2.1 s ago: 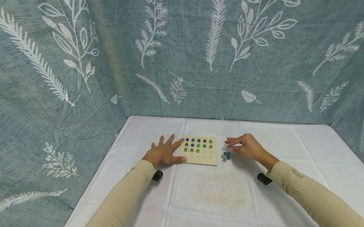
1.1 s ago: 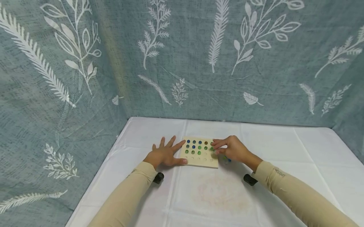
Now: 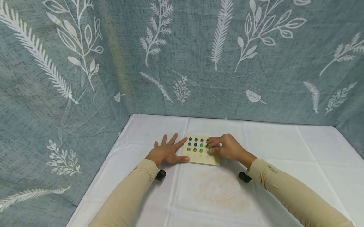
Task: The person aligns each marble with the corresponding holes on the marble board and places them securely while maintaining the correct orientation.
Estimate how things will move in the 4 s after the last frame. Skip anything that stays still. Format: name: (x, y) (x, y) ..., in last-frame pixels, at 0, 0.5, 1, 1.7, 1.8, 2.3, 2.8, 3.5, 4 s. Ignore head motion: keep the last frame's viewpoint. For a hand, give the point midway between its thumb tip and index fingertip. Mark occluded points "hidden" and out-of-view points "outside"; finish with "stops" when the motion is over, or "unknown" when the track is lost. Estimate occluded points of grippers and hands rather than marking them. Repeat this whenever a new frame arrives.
blue glass marble: (232, 155) (232, 155) (232, 155) (232, 155) (232, 155) (232, 155) (231, 153) (225, 150) (217, 150)
right hand: (201, 148) (199, 147) (198, 149) (215, 149) (219, 150) (223, 153) (222, 151) (216, 148) (209, 148)

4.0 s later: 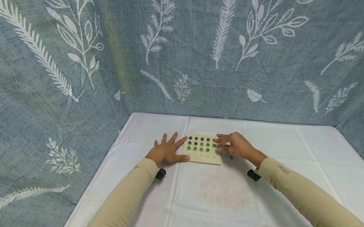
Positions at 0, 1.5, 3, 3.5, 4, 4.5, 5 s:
blue glass marble: (218, 149) (196, 154) (188, 153) stops
right hand: (210, 147) (188, 150) (180, 152) (180, 152) (192, 145) (212, 145) (226, 151)

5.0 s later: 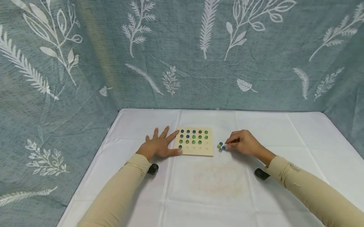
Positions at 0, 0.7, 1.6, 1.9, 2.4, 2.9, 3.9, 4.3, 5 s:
blue glass marble: (224, 148) (224, 148) (224, 147) (220, 145) (212, 144) (203, 143) (192, 146) (190, 147) (186, 148)
right hand: (218, 144) (215, 147) (215, 144) (211, 143) (202, 141) (194, 141) (184, 144) (181, 145) (177, 147)

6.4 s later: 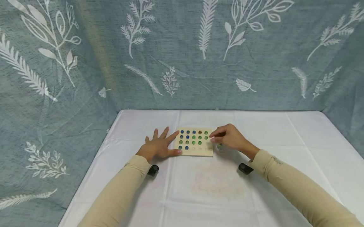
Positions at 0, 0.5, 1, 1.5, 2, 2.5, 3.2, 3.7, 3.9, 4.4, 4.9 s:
blue glass marble: (220, 144) (220, 144) (221, 143) (222, 140) (220, 138) (217, 137) (211, 137) (207, 138) (206, 141) stops
right hand: (202, 138) (215, 140) (213, 143) (214, 138) (211, 138) (208, 137) (203, 137) (199, 139) (198, 140) (198, 142) (211, 147)

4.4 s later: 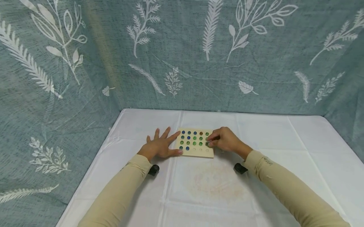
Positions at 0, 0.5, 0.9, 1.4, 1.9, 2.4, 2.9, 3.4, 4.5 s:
gray glass marble: (221, 152) (221, 152) (221, 152) (221, 152) (221, 152) (218, 151) (215, 150) (211, 151) (207, 149)
right hand: (200, 142) (212, 148) (212, 151) (212, 151) (212, 150) (210, 149) (207, 148) (203, 149) (198, 148)

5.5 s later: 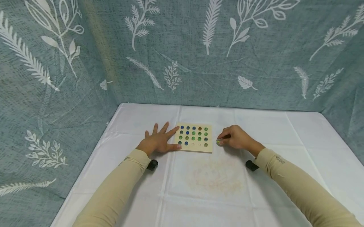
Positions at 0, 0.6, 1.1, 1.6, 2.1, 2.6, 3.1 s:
yellow-green glass marble: (218, 143) (217, 142) (214, 142) (210, 142) (207, 141) (202, 140) (195, 143)
right hand: (210, 141) (208, 142) (206, 141) (202, 141) (199, 141) (194, 140) (187, 143)

